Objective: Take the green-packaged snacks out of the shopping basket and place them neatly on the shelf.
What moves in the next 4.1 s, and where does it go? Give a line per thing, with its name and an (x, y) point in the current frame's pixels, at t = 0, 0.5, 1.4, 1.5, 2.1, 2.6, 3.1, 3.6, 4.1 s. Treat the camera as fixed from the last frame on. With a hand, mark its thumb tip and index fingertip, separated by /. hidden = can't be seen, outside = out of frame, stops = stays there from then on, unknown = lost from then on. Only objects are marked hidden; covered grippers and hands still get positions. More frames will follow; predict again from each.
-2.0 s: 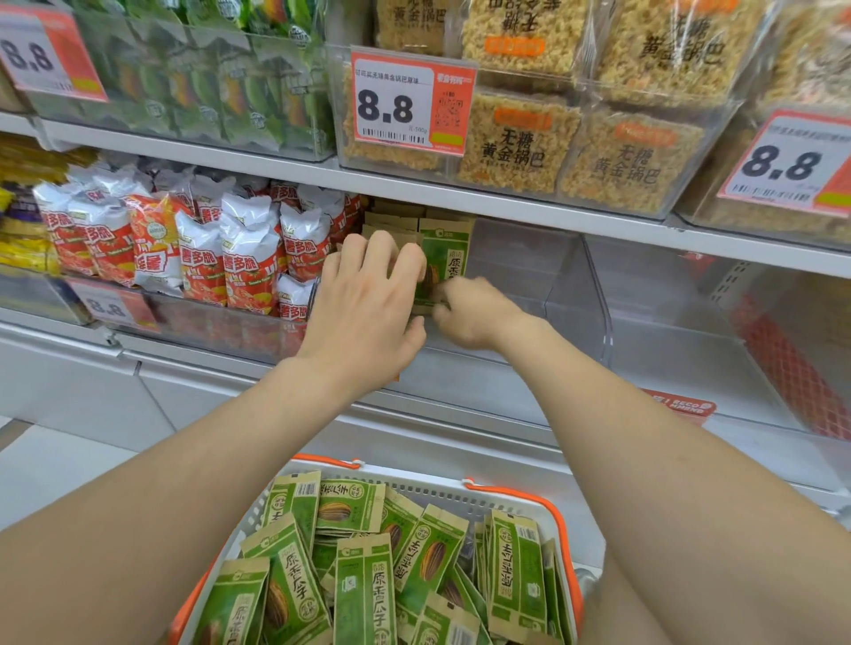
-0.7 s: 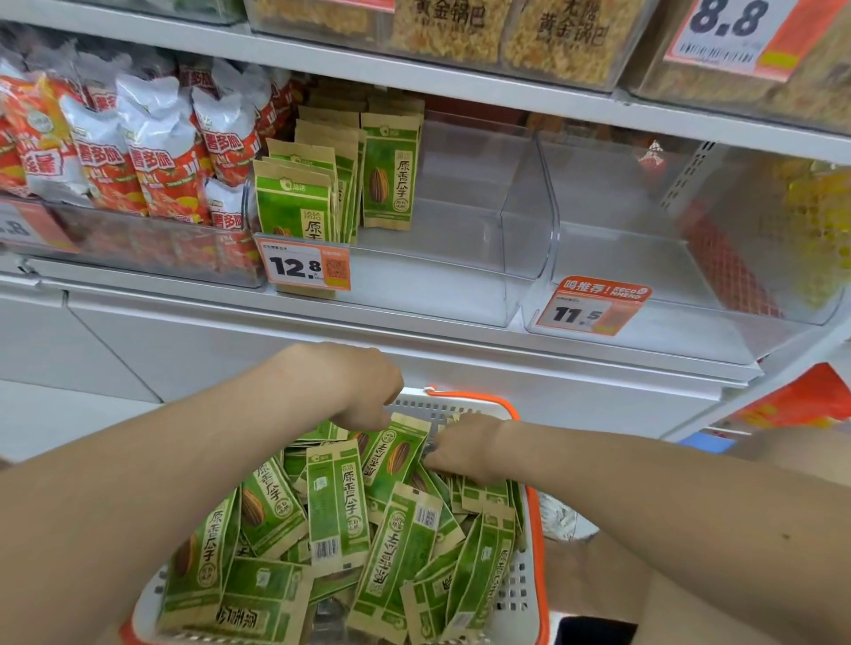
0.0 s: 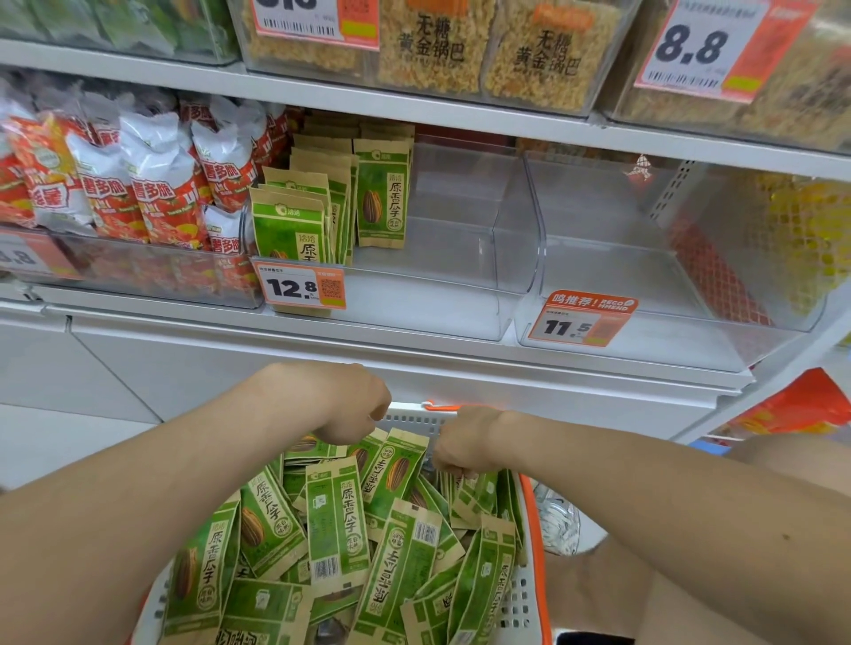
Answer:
green sunflower seed packets: (452, 487) (392, 394) (370, 270) (368, 259) (391, 219) (377, 205) (378, 207) (379, 203) (373, 195)
left hand: (373, 419)/(379, 412) (365, 352)/(350, 377) (341, 218)/(352, 225) (339, 208)/(348, 215) (307, 274)/(322, 205) (318, 289)/(328, 220) (320, 284)/(325, 225) (317, 289)/(334, 238) (347, 303)/(336, 281)
right hand: (467, 456)/(466, 464) (392, 347)/(373, 344) (372, 242)/(378, 257) (366, 263)/(378, 241) (402, 226)/(407, 218) (399, 211)/(404, 198) (373, 214)/(410, 202) (354, 224)/(386, 215) (384, 242)/(373, 258)

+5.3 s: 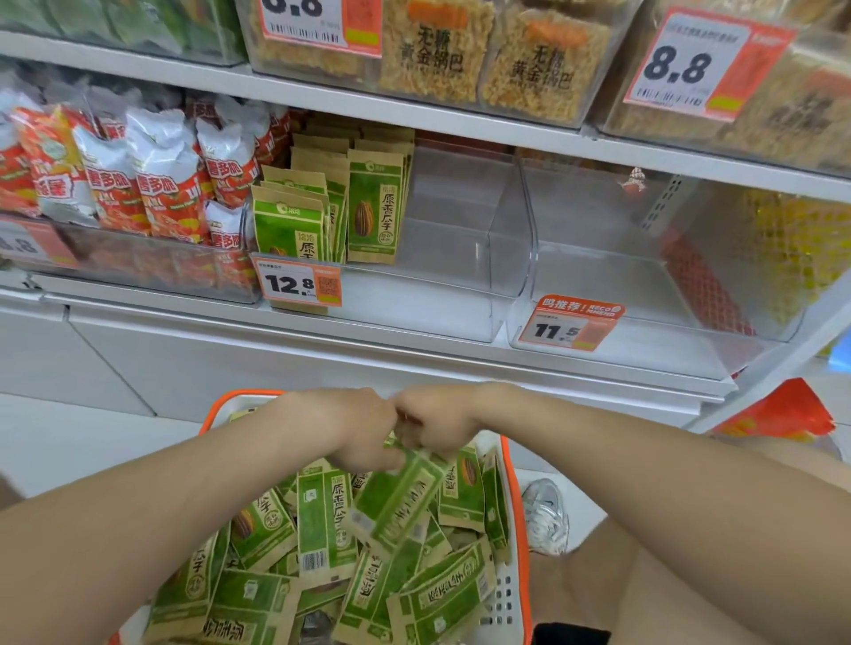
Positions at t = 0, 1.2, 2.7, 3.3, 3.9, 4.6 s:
green sunflower seed packets: (396, 499) (391, 281) (376, 184) (372, 219) (375, 217) (376, 267)
left hand: (404, 452)/(363, 446) (356, 226)/(369, 242) (310, 216)/(296, 182) (316, 275)/(307, 196) (321, 280)/(326, 185) (318, 276)/(268, 163)
right hand: (425, 436)/(410, 433) (372, 247)/(384, 240) (375, 196)/(369, 170) (365, 220)/(383, 214) (362, 243)/(426, 198) (359, 237)/(344, 230)

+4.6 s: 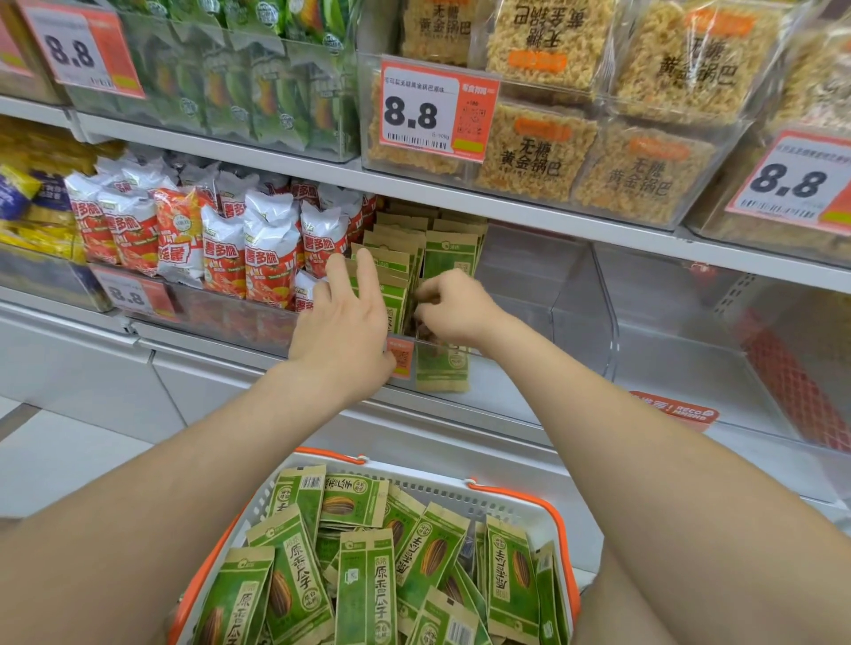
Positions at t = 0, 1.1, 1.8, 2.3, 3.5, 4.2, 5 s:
green sunflower seed packets: (443, 339) (441, 295) (440, 291) (440, 295) (466, 311) stops
green sunflower seed packets: hidden hidden hidden hidden hidden (492, 597) (448, 476)
left hand: (391, 349)/(361, 244) (386, 353)/(368, 245) (388, 353)/(370, 246) (386, 354)/(371, 246) (433, 502)/(421, 479) (451, 518)/(456, 508) (436, 379)/(396, 422)
right hand: (431, 310)/(416, 302) (432, 318)/(463, 311) (445, 312)/(455, 312) (442, 317)/(456, 317) (502, 485)/(496, 494) (505, 594)/(484, 587) (449, 451)/(463, 440)

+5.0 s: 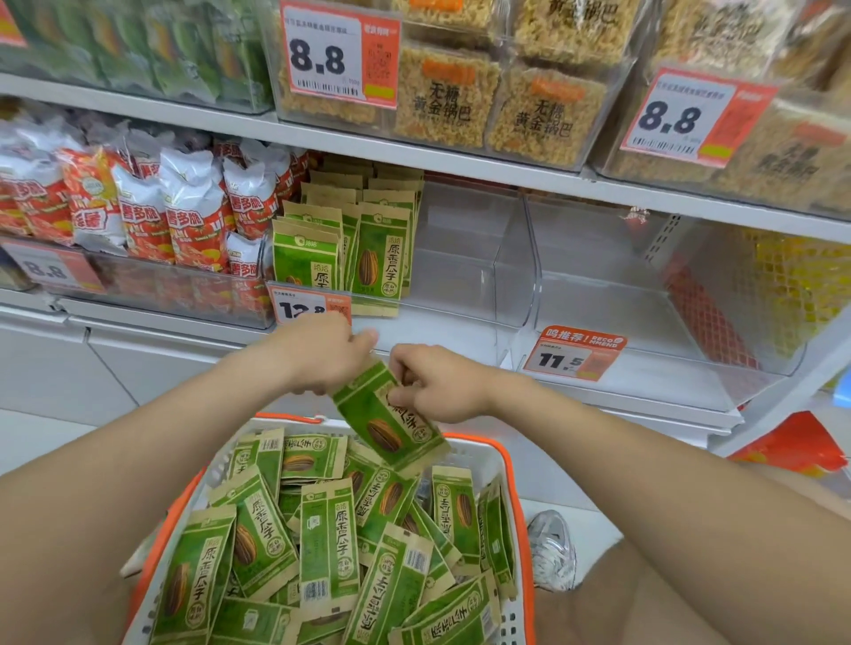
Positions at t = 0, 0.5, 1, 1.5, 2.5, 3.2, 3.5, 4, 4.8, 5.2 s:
green sunflower seed packets: (390, 418) (359, 310) (348, 275) (390, 238) (367, 245) (369, 248) (367, 249) (374, 298) stops
green sunflower seed packets: (390, 588) (390, 588) (390, 588) (390, 588) (390, 588) (390, 588) (390, 588) (390, 588) (378, 607) (326, 437)
left hand: (373, 329)/(337, 372) (362, 254)/(375, 274) (332, 223)/(350, 240) (314, 285)/(323, 261) (327, 290)/(329, 279) (334, 306)/(325, 290) (336, 309)/(321, 295) (370, 445)/(360, 433) (371, 477)/(359, 474) (359, 361)/(361, 378)
right hand: (391, 396)/(403, 384) (389, 280)/(378, 284) (362, 273)/(362, 273) (392, 254)/(424, 243) (356, 276)/(425, 225) (354, 282)/(411, 256) (377, 279)/(408, 271) (417, 387)/(416, 399) (392, 551)/(404, 541) (373, 367)/(376, 381)

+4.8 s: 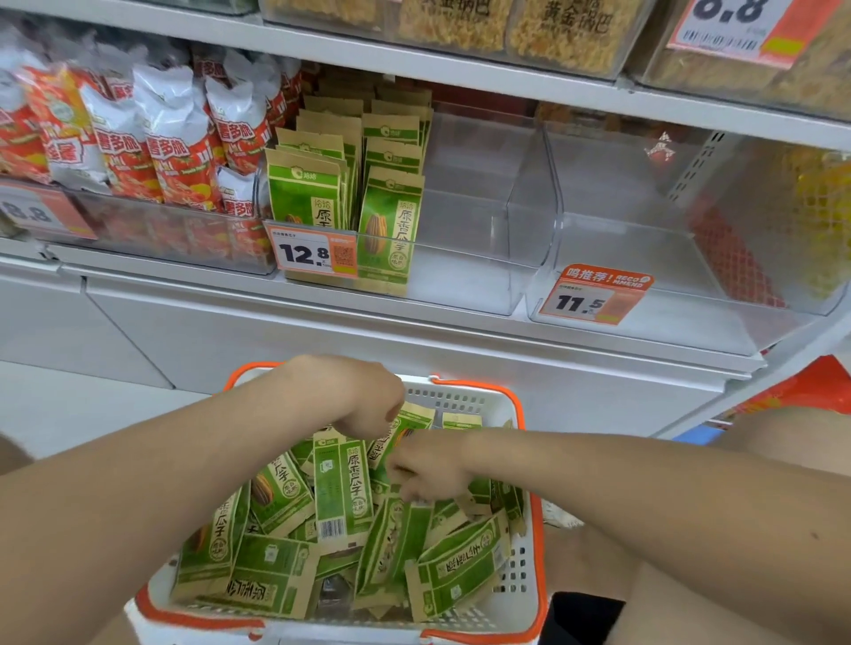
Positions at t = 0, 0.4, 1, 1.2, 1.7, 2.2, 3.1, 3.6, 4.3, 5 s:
green sunflower seed packets: (395, 543) (357, 372) (367, 197) (377, 155) (402, 159) (396, 183) (387, 211) (379, 191) stops
left hand: (382, 422)/(371, 420) (367, 304)/(369, 322) (305, 196)/(328, 196) (318, 176)/(343, 197) (371, 82)/(401, 123) (398, 128)/(400, 144) (313, 209)/(326, 157) (323, 203)/(325, 141) (342, 213)/(352, 132) (434, 402)/(436, 390)
right hand: (405, 492)/(417, 483) (382, 310)/(386, 323) (390, 237)/(364, 170) (385, 158)/(380, 150) (409, 150)/(411, 138) (404, 145)/(406, 176) (367, 258)/(387, 232) (357, 221)/(413, 180) (388, 216)/(418, 208) (481, 442)/(468, 438)

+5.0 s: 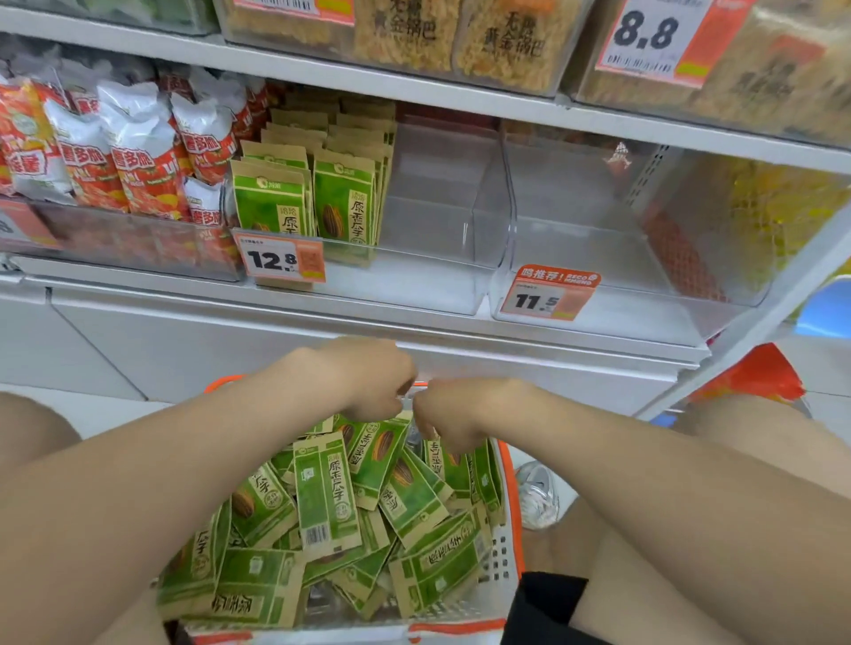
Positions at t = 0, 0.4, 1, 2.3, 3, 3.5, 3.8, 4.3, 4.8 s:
green sunflower seed packets: (441, 563) (442, 571) (374, 415) (340, 233) (345, 222) (339, 218) stops
green sunflower seed packets: (326, 495) (326, 495) (326, 495) (326, 495) (326, 495) (326, 495) (326, 495) (335, 501) (356, 470)
left hand: (400, 399)/(404, 387) (393, 436)/(395, 437) (356, 363)/(333, 379) (319, 153)/(336, 191) (278, 252)/(289, 239) (298, 257)/(292, 240) (311, 322)/(289, 316) (313, 351)/(304, 352) (295, 336)/(320, 338)
right hand: (448, 436)/(437, 433) (442, 553)/(418, 528) (375, 376)/(366, 372) (365, 175)/(362, 211) (368, 196)/(375, 224) (369, 211)/(386, 192) (352, 282)/(338, 285) (347, 456)/(294, 450) (301, 473)/(303, 458)

